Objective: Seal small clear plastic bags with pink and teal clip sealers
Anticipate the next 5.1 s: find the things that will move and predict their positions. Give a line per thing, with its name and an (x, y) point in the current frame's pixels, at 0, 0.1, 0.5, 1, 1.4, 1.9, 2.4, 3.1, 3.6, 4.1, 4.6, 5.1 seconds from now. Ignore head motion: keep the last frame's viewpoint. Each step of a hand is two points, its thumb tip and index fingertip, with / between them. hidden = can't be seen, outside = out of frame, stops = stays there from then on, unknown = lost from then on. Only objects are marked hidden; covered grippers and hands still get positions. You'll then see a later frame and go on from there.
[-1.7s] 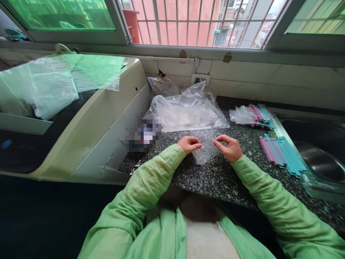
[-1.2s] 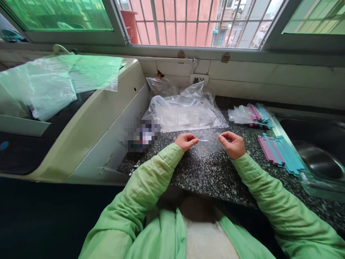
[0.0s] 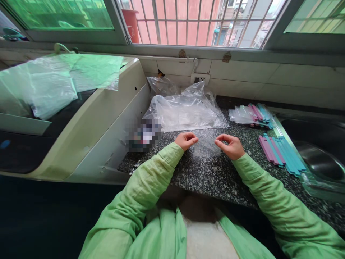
small clear plastic bag: (205, 146) (204, 145) (203, 145) (203, 149) (203, 149) (203, 147) (203, 147) (204, 152) (205, 151) (204, 149) (203, 154) (203, 153)
right hand: (214, 140)/(216, 142) (214, 142)/(215, 144) (213, 143)/(214, 146) (210, 145)/(210, 147) (210, 144)/(211, 147) (214, 141)/(214, 143) (211, 143)/(212, 146) (209, 146)/(210, 149) (212, 143)/(213, 146) stops

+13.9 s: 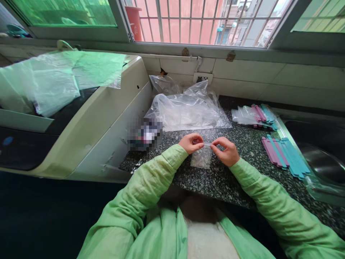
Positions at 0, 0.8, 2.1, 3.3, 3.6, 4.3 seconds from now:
small clear plastic bag: (202, 155) (201, 156) (201, 155) (205, 152) (206, 152) (211, 147)
right hand: (211, 145)/(212, 148) (210, 146)/(212, 149) (211, 146)/(212, 148) (214, 143)/(215, 145) (214, 142)/(216, 146) (222, 137)/(222, 140)

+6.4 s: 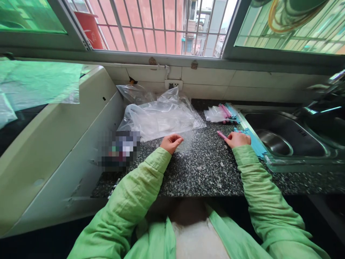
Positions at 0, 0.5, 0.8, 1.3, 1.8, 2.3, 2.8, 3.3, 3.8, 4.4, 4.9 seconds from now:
small clear plastic bag: (185, 141) (185, 141) (187, 145) (186, 148) (182, 151) (182, 152) (184, 153) stops
pink clip sealer: (226, 139) (220, 132) (195, 137) (189, 141) (188, 142) stops
left hand: (183, 139)/(182, 141) (184, 139)/(184, 140) (186, 142)/(187, 140) (185, 146)/(187, 144) (183, 134)/(186, 144) (180, 131)/(185, 146) (185, 132)/(186, 146) (186, 131)/(187, 147) (185, 132)/(186, 147) (182, 134)/(187, 148) (181, 133)/(187, 146)
right hand: (221, 137)/(229, 140) (221, 135)/(223, 134) (198, 139)/(198, 138) (192, 143)/(192, 141) (190, 144)/(190, 142) (190, 145)/(192, 145) (189, 147)/(193, 148) stops

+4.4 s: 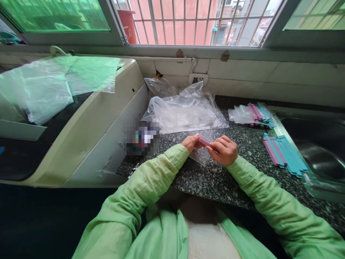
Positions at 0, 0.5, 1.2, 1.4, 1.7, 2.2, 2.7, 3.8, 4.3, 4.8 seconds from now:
small clear plastic bag: (201, 152) (201, 151) (201, 149) (201, 149) (200, 148) (199, 147) (198, 146) (196, 144) (195, 141) (193, 140)
pink clip sealer: (207, 144) (207, 143) (207, 143) (208, 142) (209, 142) (210, 141) (211, 140) (215, 138) (215, 137) (216, 135)
left hand: (201, 132)/(204, 146) (200, 130)/(204, 145) (201, 128)/(202, 143) (200, 128)/(202, 142) (200, 127)/(201, 141) (200, 125)/(200, 140) (197, 125)/(199, 139) (192, 123)/(196, 136) (189, 123)/(195, 135) (186, 121)/(193, 133)
right hand: (208, 146)/(211, 149) (208, 146)/(211, 147) (208, 145)/(211, 144) (210, 145)/(212, 143) (211, 144)/(213, 143) (213, 143)/(214, 141) (214, 142)/(216, 141) (220, 140)/(223, 139) (223, 139)/(225, 138) (226, 138)/(229, 137)

